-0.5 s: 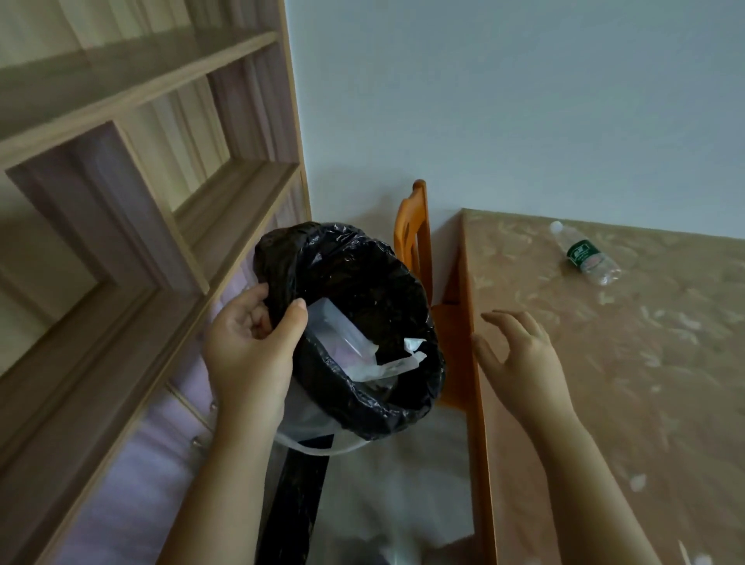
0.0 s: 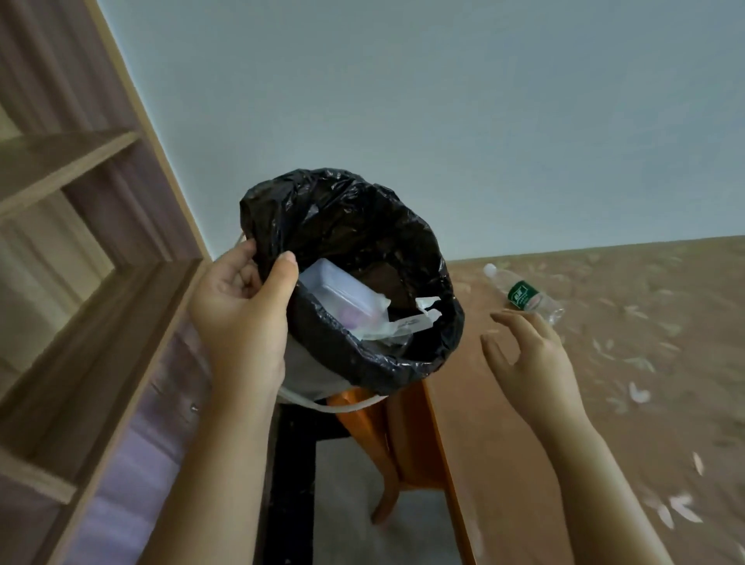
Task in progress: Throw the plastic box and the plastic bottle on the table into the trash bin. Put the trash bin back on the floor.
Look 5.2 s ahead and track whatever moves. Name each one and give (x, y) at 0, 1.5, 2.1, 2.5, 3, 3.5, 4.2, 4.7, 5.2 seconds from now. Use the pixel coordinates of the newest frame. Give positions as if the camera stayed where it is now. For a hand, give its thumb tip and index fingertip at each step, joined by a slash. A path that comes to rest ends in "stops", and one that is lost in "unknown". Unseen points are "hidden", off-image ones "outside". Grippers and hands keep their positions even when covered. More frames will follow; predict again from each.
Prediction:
trash bin with black liner: (349, 285) (463, 238) (457, 245) (447, 246) (426, 240) (423, 238) (421, 252) (480, 310) outside
clear plastic bottle with green label: (524, 295) (528, 294) (536, 289) (519, 249) (470, 230) (427, 241) (418, 273) (473, 335) outside
left hand: (284, 250)/(280, 232) (440, 213)/(433, 206) (433, 219)/(424, 212) (421, 220)/(413, 211) (404, 216)/(402, 203) (402, 217)/(397, 199) (396, 230)/(393, 215) (445, 278)/(449, 261) (527, 535)/(501, 480)
right hand: (484, 338)/(491, 312) (540, 310)/(556, 301) (533, 309)/(557, 302) (521, 277)/(545, 262) (493, 254)/(504, 237) (459, 239)/(470, 222) (489, 289)/(500, 276) (585, 380)/(605, 368) outside

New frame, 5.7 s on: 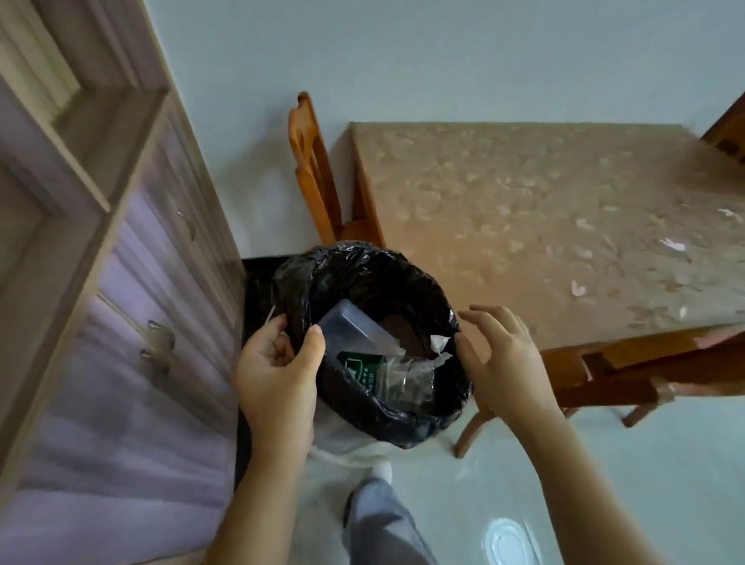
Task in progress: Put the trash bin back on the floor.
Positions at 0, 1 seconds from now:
trash bin with black liner: (370, 347) outside
clear plastic bottle with green label: (370, 376) outside
left hand: (315, 323)/(314, 306) outside
right hand: (456, 333)/(458, 310) outside

